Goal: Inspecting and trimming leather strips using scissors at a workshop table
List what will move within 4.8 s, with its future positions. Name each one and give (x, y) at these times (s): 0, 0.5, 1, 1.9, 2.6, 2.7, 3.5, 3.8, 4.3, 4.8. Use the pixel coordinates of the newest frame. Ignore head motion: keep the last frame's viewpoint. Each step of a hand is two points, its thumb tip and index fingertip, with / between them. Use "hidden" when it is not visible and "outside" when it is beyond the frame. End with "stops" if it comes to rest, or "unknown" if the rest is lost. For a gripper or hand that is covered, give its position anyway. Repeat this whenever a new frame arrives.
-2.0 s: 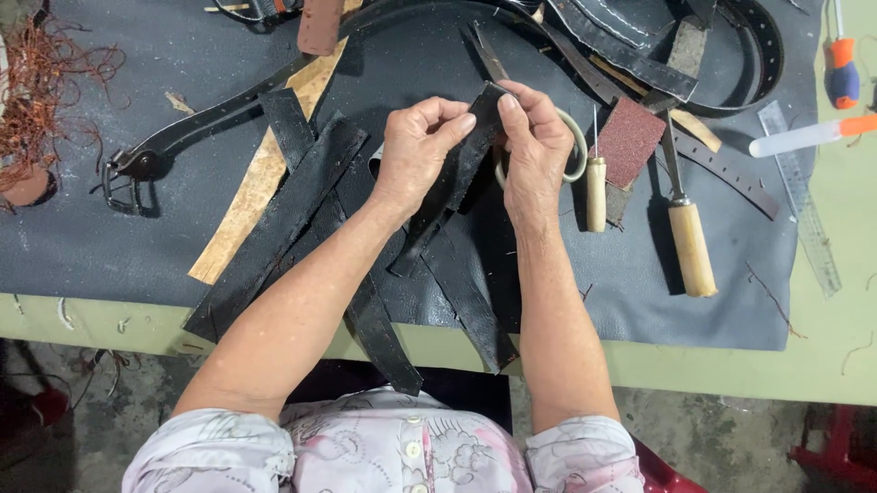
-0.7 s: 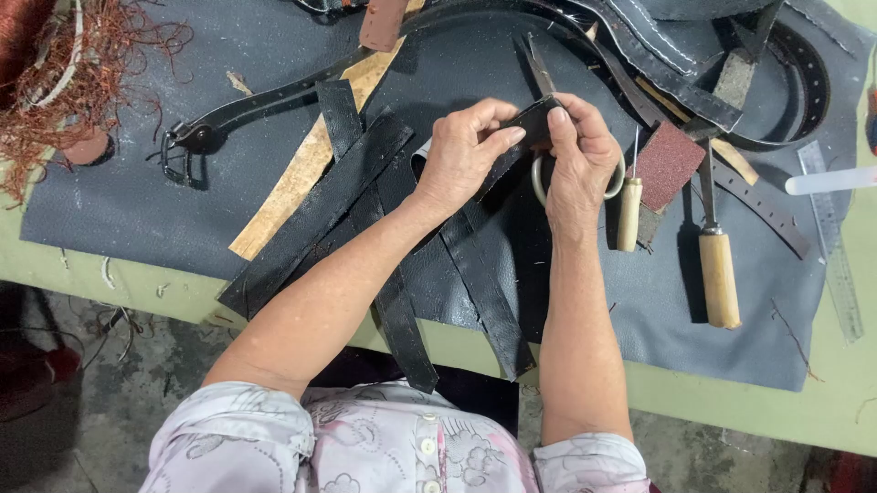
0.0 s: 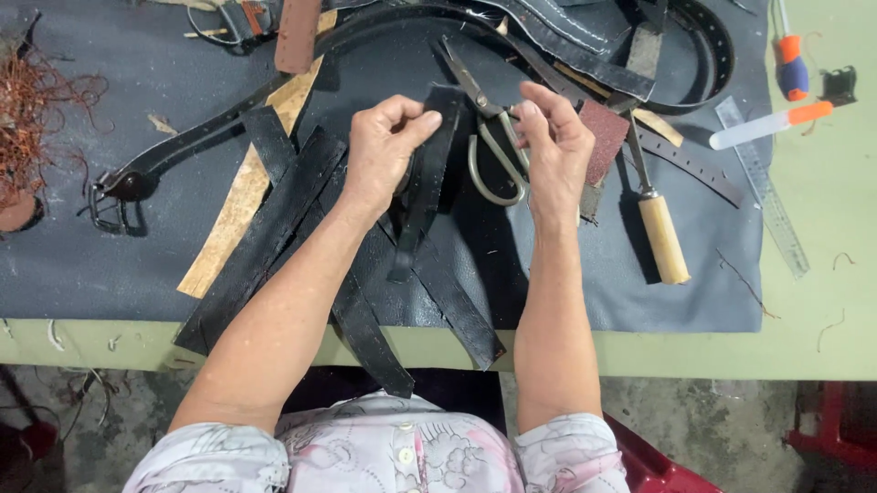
scissors with pale green handles: (489, 120) (489, 120) (489, 120) (497, 117) (520, 114) (527, 108) (560, 114) (574, 118) (468, 136) (522, 138)
black leather strip: (426, 178) (420, 163) (406, 151) (408, 175) (429, 175) (425, 181) (456, 151) (482, 122) (425, 165) (431, 157)
left hand: (438, 118)/(429, 130) (414, 106)/(414, 99) (407, 101)/(406, 91) (420, 141)/(426, 127) (448, 149)/(457, 124) (448, 154)/(458, 128) (455, 153)/(461, 122) (459, 140)/(452, 141) (428, 98)/(454, 119) (441, 121)/(453, 109)
right hand: (521, 107)/(520, 86) (555, 218)/(580, 186) (602, 213)/(631, 188) (512, 173)/(515, 115) (499, 119)/(497, 115) (489, 118)/(504, 103) (509, 117)/(545, 94) (517, 114)/(559, 97) (455, 149)/(490, 103) (477, 135)/(521, 91)

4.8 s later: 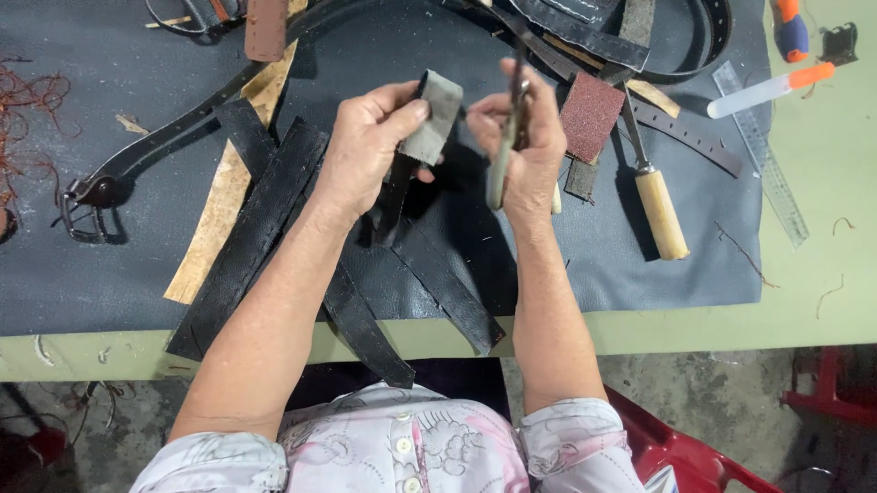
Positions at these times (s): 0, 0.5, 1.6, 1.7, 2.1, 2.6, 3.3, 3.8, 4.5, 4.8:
scissors with pale green handles: (514, 120) (508, 119) (510, 118) (514, 115) (528, 110) (545, 111) (555, 116) (555, 116) (546, 114) (588, 101)
black leather strip: (419, 144) (442, 148) (444, 148) (444, 148) (428, 138) (412, 123) (409, 122) (404, 120) (394, 110) (376, 88)
curled black leather strip with white underside: (339, 153) (339, 153) (339, 153) (339, 153) (339, 153) (339, 153) (456, 145) (430, 148) (376, 188) (376, 188)
left hand: (427, 105)/(440, 91) (453, 136)/(466, 117) (447, 155)/(464, 127) (447, 157)/(464, 130) (433, 125)/(431, 120) (414, 104)/(407, 96) (403, 93)/(410, 95) (393, 91)/(398, 85) (388, 86)/(386, 80) (371, 91)/(377, 70)
right hand: (466, 118)/(510, 68) (468, 120)/(496, 72) (466, 118)/(497, 77) (468, 116)/(498, 79) (485, 107)/(529, 61) (549, 124)/(565, 81) (450, 140)/(456, 113) (439, 134)/(439, 117) (538, 154)/(573, 104) (546, 143)/(595, 86)

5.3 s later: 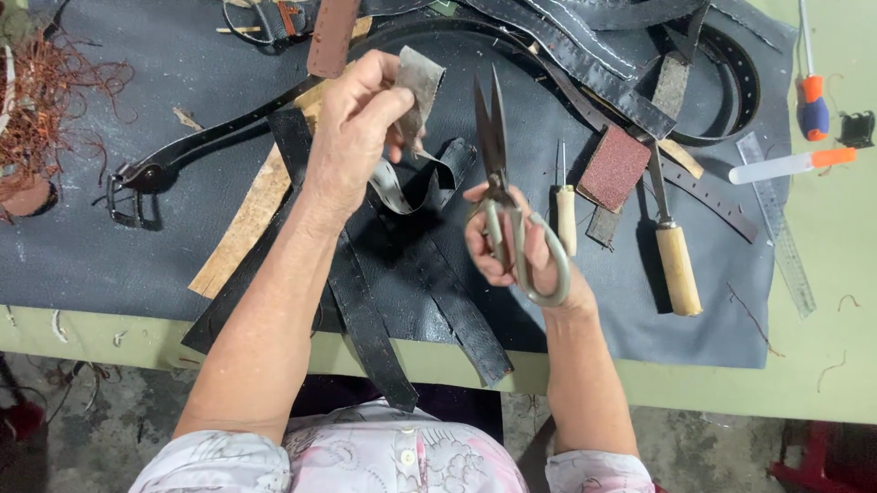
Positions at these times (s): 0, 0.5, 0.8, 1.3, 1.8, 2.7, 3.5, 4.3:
scissors with pale green handles: (503, 199) (488, 216) (493, 220) (497, 223) (494, 226) (491, 228) (480, 217) (599, 200)
black leather strip: (418, 93) (429, 116) (441, 132) (450, 157) (450, 159) (454, 180) (448, 177) outside
left hand: (407, 99)/(421, 96) (414, 120)/(446, 117) (446, 111)/(447, 127) (464, 143)/(454, 148) (465, 146)/(454, 150) (465, 171)/(446, 178) (458, 174)/(443, 179) outside
right hand: (528, 216)/(469, 202) (540, 243)/(451, 223) (547, 249)/(452, 228) (573, 244)/(449, 227) (549, 238)/(453, 238) (550, 225)/(449, 236) (529, 205)/(439, 234) (597, 216)/(618, 183)

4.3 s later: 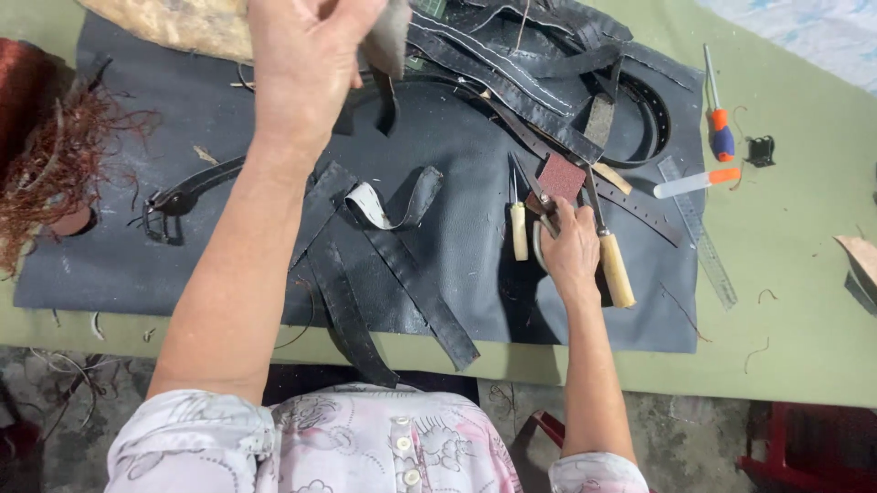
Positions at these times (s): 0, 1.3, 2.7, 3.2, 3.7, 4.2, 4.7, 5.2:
scissors with pale green handles: (543, 212) (537, 204) (537, 210) (530, 202) (486, 176) (487, 174) (496, 186) (495, 186)
black leather strip: (385, 55) (409, 150) (428, 154) (426, 156) (456, 128) (465, 142) (472, 153) (465, 151)
short grey-backed leather strip: hidden (411, 109) (348, 155) stops
left hand: outside (386, 87)/(406, 101) (431, 142)/(426, 142) (437, 134)/(434, 137) (470, 103)/(465, 103) (480, 120)/(475, 119) (486, 129)/(482, 130) (485, 124)/(482, 130)
right hand: (542, 225)/(557, 198) (395, 159)/(402, 135) (537, 243)/(558, 202) (514, 212)/(529, 177) (469, 201)/(469, 155) (471, 204)/(470, 159) (473, 226)/(483, 173) (477, 218)/(476, 176)

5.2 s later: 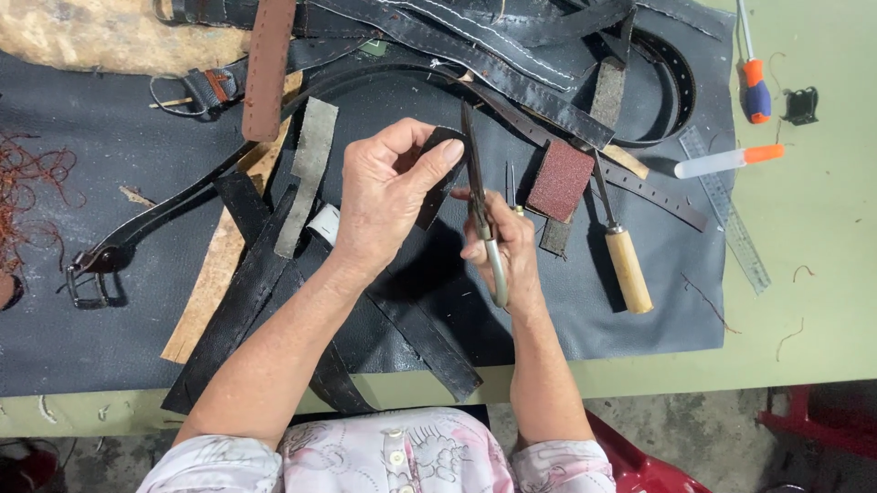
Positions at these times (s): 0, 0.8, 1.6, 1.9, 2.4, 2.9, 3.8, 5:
scissors with pale green handles: (481, 216) (511, 212) (498, 275) (489, 270) (482, 266) (481, 263) (499, 247) (465, 265)
black leather strip: (437, 181) (455, 214) (387, 180) (400, 182) (405, 182) (406, 181) (380, 173) (421, 232)
left hand: (460, 144)/(457, 151) (452, 207)/(458, 193) (431, 214)/(426, 211) (441, 214)/(436, 211) (445, 221)/(440, 220) (449, 220)/(442, 222) (411, 191)/(415, 221) (420, 203)/(418, 198)
right hand: (461, 259)/(459, 194) (468, 221)/(486, 175) (453, 304)/(488, 221) (446, 307)/(488, 227) (443, 301)/(481, 226) (440, 292)/(479, 223) (501, 284)/(472, 211) (448, 295)/(446, 228)

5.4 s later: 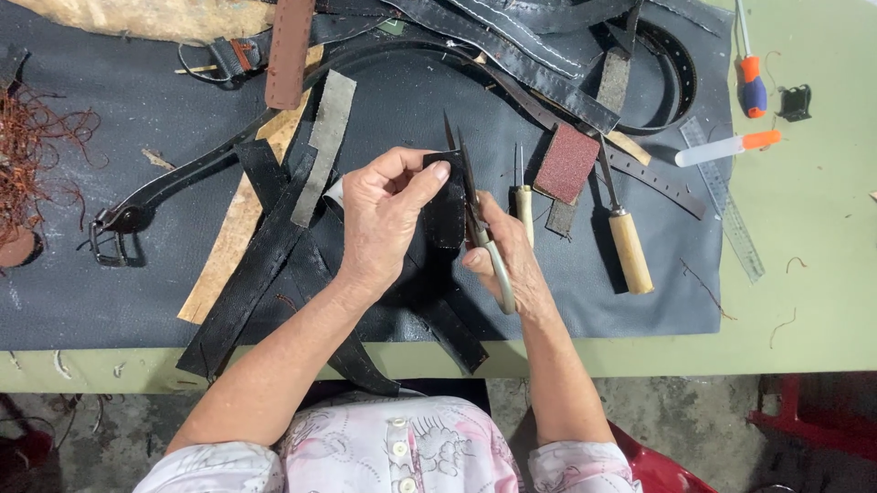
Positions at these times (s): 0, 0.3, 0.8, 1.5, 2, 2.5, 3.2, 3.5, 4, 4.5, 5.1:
scissors with pale green handles: (478, 226) (484, 230) (488, 230) (487, 225) (513, 173) (507, 167) (498, 224) (490, 229) (499, 285) (481, 307) (475, 273)
black leather strip: (444, 200) (452, 203) (457, 210) (457, 213) (449, 188) (411, 143) (422, 131) (416, 137) (415, 174) (410, 201) (420, 197)
left hand: (446, 170)/(443, 165) (452, 173)/(452, 167) (459, 178)/(458, 176) (457, 179)/(457, 182) (462, 198)/(462, 144) (443, 170)/(439, 163) (462, 167)/(453, 153) (459, 179)/(454, 165) (457, 220)/(453, 202) (447, 250)/(445, 229) (458, 235)/(459, 230)
right hand: (463, 256)/(457, 206) (474, 257)/(468, 226) (476, 262)/(479, 241) (476, 256)/(472, 232) (464, 189)/(485, 153) (472, 184)/(480, 153) (470, 276)/(465, 182) (474, 280)/(460, 196) (490, 335)/(463, 272) (460, 339)/(458, 296) (464, 320)/(457, 255)

